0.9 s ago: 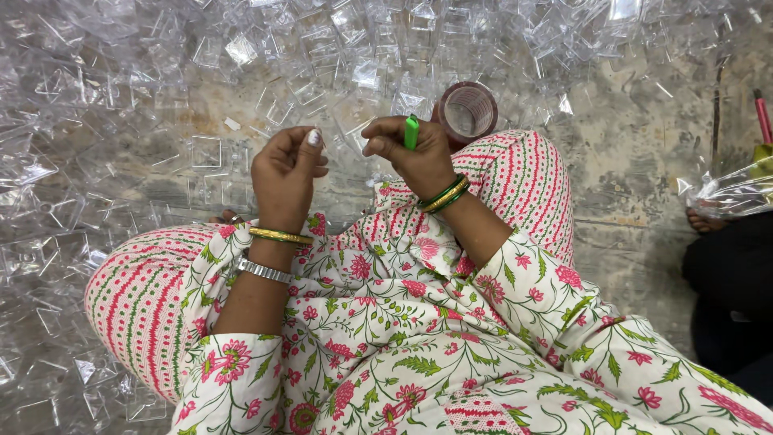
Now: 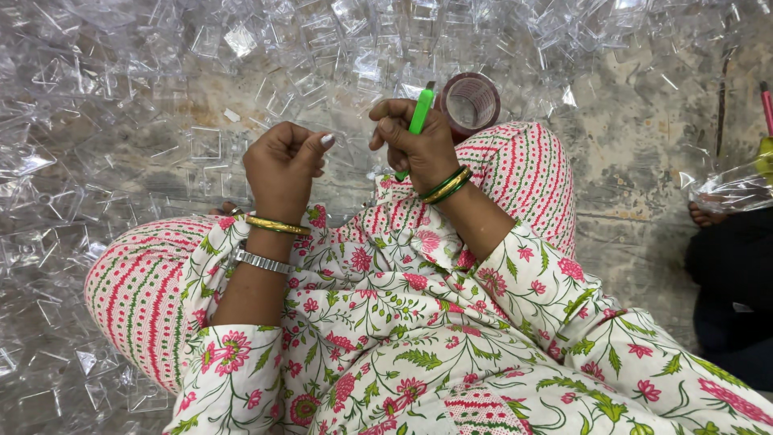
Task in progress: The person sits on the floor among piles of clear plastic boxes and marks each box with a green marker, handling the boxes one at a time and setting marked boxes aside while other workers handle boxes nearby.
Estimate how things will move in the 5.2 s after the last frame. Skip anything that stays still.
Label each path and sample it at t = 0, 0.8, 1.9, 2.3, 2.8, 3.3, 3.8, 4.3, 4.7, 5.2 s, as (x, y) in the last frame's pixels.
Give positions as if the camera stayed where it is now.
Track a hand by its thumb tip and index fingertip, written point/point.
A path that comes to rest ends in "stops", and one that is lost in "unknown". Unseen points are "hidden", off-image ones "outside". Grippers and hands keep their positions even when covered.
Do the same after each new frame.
green marker: (420, 112) (399, 132) (374, 162) (372, 157) (381, 143) (418, 102) (387, 125) (371, 134) (369, 125) (382, 127)
clear plastic box: (351, 143) (348, 137) (340, 144) (341, 146) (352, 128) (409, 104) (411, 88) stops
clear plastic box: hidden hidden hidden hidden hidden hidden hidden (291, 131) (325, 148) (338, 144)
left hand: (327, 134)/(318, 145) (344, 160)/(328, 130) (331, 146)/(331, 154) (328, 143)/(331, 156) (323, 152)/(334, 147) (308, 139)/(303, 139) (281, 106)/(265, 135) (311, 145)/(285, 110) (329, 167)/(297, 135) (344, 179)/(309, 143)
right hand: (384, 121)/(377, 116) (365, 134)/(363, 120) (351, 154)/(350, 137) (353, 152)/(352, 133) (370, 140)/(359, 118) (425, 104)/(408, 91) (383, 120)/(371, 107) (363, 130)/(354, 115) (344, 127)/(344, 118) (351, 136)/(346, 138)

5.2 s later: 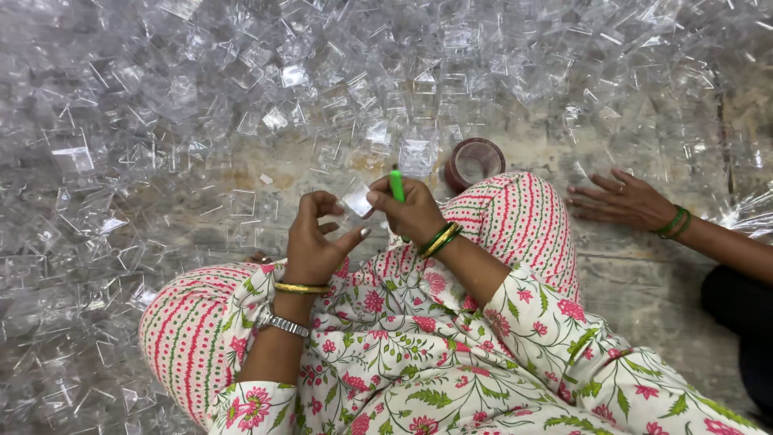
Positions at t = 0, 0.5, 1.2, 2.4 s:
green marker: (396, 185) (411, 189) (414, 181) (412, 192)
clear plastic box: (358, 201) (336, 210) (344, 217) (348, 217)
left hand: (363, 232)/(333, 201) (347, 223)/(326, 192) (340, 217)/(343, 197) (321, 222)/(326, 191)
right hand: (368, 194)/(365, 196) (374, 203)/(366, 195) (381, 194)/(374, 176) (379, 208)/(376, 207)

